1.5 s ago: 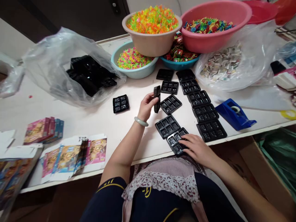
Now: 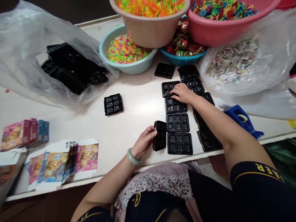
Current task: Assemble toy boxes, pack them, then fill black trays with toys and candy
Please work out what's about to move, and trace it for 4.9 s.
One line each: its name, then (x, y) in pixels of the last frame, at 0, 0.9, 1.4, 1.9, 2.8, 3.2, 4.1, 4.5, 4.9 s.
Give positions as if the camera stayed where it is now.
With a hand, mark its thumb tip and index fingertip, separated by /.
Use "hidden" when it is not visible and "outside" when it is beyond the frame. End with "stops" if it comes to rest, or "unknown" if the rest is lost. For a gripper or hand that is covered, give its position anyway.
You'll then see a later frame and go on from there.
black plastic tray: (160, 136) (161, 111) (146, 100) (147, 89) (143, 84) stops
black plastic tray: (159, 136) (159, 111) (143, 100) (144, 95) (151, 100) (147, 100) (148, 98) stops
black plastic tray: (113, 104) (113, 104) (113, 104) (113, 104) (113, 104) (111, 112) (144, 132) (145, 130) (149, 122)
left hand: (158, 132)/(158, 129) (156, 108)/(156, 106) (141, 98)/(142, 96) (145, 94)/(144, 92) (150, 107)/(149, 97) (123, 113)/(119, 108) (146, 135)/(142, 125) (144, 131)/(142, 126) (151, 145)/(150, 137)
right hand: (172, 97)/(169, 94) (168, 85)/(165, 83) (168, 84)/(167, 82) (143, 90)/(149, 93) (153, 99)/(151, 98) (145, 110)/(142, 107) (149, 131)/(152, 127) (151, 127)/(155, 128) (150, 142)/(153, 139)

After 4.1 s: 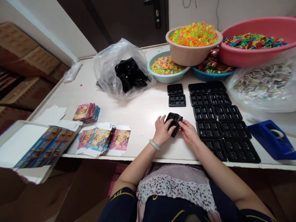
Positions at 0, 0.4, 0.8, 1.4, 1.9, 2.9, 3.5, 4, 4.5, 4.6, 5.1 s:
black plastic tray: (174, 123) (175, 121) (180, 115) (180, 115) (180, 115) (180, 112) (184, 115) stops
black plastic tray: hidden hidden hidden (173, 136) (183, 150) stops
black plastic tray: hidden hidden hidden hidden (159, 128) (165, 115) (167, 117) (163, 110) (162, 96) (163, 93) (160, 92)
black plastic tray: hidden hidden hidden hidden (158, 127) (164, 115) (167, 118) (162, 111) (148, 107) (150, 108) (162, 102)
left hand: (174, 127)/(171, 119) (172, 124)/(172, 119) (178, 136)/(177, 129) (175, 146)/(175, 140) (157, 126)/(157, 124) (164, 110)/(163, 111) (166, 112)/(167, 112) (164, 111)/(162, 107) (147, 105)/(146, 103) (149, 108)/(148, 104) (145, 91)/(145, 87)
right hand: (179, 123)/(180, 122) (180, 120)/(182, 124) (179, 131)/(180, 131) (178, 143)/(179, 142) (196, 167)/(192, 166) (178, 110)/(175, 105) (181, 97)/(179, 93) (168, 103)/(167, 104) (164, 92)/(167, 97) (165, 93)/(168, 96) (162, 101)/(163, 100)

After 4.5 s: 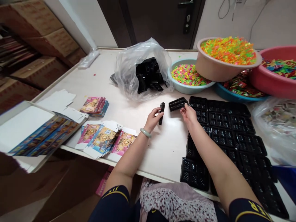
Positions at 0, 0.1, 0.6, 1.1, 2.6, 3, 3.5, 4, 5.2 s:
black plastic tray: (161, 113) (163, 114) (177, 110) (180, 110) stops
black plastic tray: hidden hidden hidden (165, 99) (168, 126) stops
black plastic tray: hidden hidden hidden hidden (166, 147) (167, 148) (170, 148) (172, 156) (176, 147)
black plastic tray: hidden hidden hidden hidden (166, 148) (167, 148) (170, 148) (170, 157) (158, 166)
black plastic tray: hidden hidden hidden (166, 100) (149, 138) (141, 126) stops
left hand: (163, 113)/(162, 109) (165, 116)/(164, 111) (161, 95)/(162, 91) (156, 96)/(156, 99) (151, 143)/(150, 139) (163, 145)/(162, 139) (176, 158)/(172, 148) (177, 160)/(176, 152) (161, 179)/(165, 177)
right hand: (183, 102)/(186, 107) (183, 103)/(186, 107) (180, 111)/(179, 110) (171, 111)/(172, 109) (179, 159)/(179, 159) (177, 151)/(178, 146) (180, 156)/(182, 153) (178, 156)/(178, 154) (176, 141)/(169, 133)

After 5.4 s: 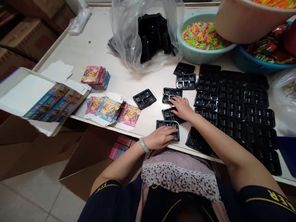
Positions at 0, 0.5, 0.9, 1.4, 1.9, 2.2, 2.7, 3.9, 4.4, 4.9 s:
black plastic tray: (172, 96) (178, 98) (178, 99) (178, 99) (179, 99) (185, 97) (184, 97) (186, 100) stops
black plastic tray: (173, 115) (177, 115) (177, 115) (177, 115) (177, 115) (177, 115) (184, 115) (179, 117) stops
black plastic tray: (168, 131) (177, 135) stops
black plastic tray: (144, 99) (144, 99) (144, 99) (144, 99) (144, 99) (144, 99) (144, 99) (156, 85) (166, 75) (166, 75)
left hand: (172, 142)/(174, 140) (182, 149)/(186, 141) (171, 86)/(175, 82) (178, 72)/(179, 73) (174, 87)/(172, 82) (175, 91)/(175, 86) (176, 105)/(176, 98) (157, 93)/(160, 88) (157, 57)/(151, 52) (143, 41)/(141, 37)
right hand: (173, 110)/(169, 101) (177, 108)/(175, 103) (185, 87)/(182, 83) (186, 89)/(185, 86) (187, 90)/(184, 84) (187, 91)/(184, 86) (188, 93)/(184, 87) (162, 92)/(163, 93) (171, 96)/(171, 97) (166, 93)/(164, 95)

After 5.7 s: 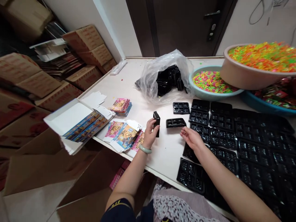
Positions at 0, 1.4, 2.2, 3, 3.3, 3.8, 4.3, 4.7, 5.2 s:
black plastic tray: (156, 124) (162, 139) stops
black plastic tray: hidden (168, 145) (168, 164) stops
black plastic tray: hidden hidden (164, 161) (170, 149) (165, 145) (165, 142) (164, 142) (170, 144) (174, 145)
black plastic tray: hidden hidden hidden (144, 158) (135, 157) (142, 158) (138, 153) (148, 158) (152, 158)
left hand: (160, 127)/(159, 122) (169, 156)/(169, 149) (166, 175)/(165, 167) (142, 152)/(142, 149) (133, 152)/(134, 147) (141, 151)/(142, 148) (138, 148)/(137, 147) (148, 151)/(152, 148) (150, 152)/(154, 148)
right hand: (182, 126)/(184, 130) (170, 154)/(173, 152) (164, 172)/(171, 172) (178, 156)/(178, 157) (175, 167)/(174, 165) (168, 141)/(166, 135) (167, 139)/(165, 133) (173, 139)/(170, 134) (180, 140)/(176, 136)

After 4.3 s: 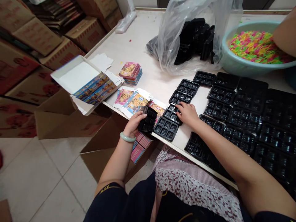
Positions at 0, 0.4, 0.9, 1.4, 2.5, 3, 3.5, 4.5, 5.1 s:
black plastic tray: (188, 88) (188, 88) (188, 88) (189, 85) (196, 87) (197, 91) stops
black plastic tray: (174, 114) (179, 116) (184, 118) (182, 119) stops
black plastic tray: (148, 120) (158, 125) (162, 125) (161, 108) (166, 111) (186, 86) (179, 77) (174, 82) (174, 82)
black plastic tray: hidden hidden hidden hidden hidden hidden (161, 86) (165, 96) (165, 96)
black plastic tray: hidden hidden hidden hidden hidden hidden (160, 87) (154, 101) (153, 104)
left hand: (147, 115)/(146, 114) (158, 119)/(161, 117) (160, 120)/(164, 117) (158, 103)/(159, 102) (163, 104)/(165, 104) (186, 96)/(185, 89) (162, 88)/(160, 85) (158, 104)/(158, 100) (158, 110)/(160, 107)
right hand: (177, 112)/(175, 106) (183, 112)/(180, 107) (191, 114)/(187, 110) (194, 91)/(193, 88) (204, 88)/(203, 86) (186, 88)/(186, 88) (180, 83)/(183, 87) (169, 103)/(172, 105) (169, 107)/(171, 109)

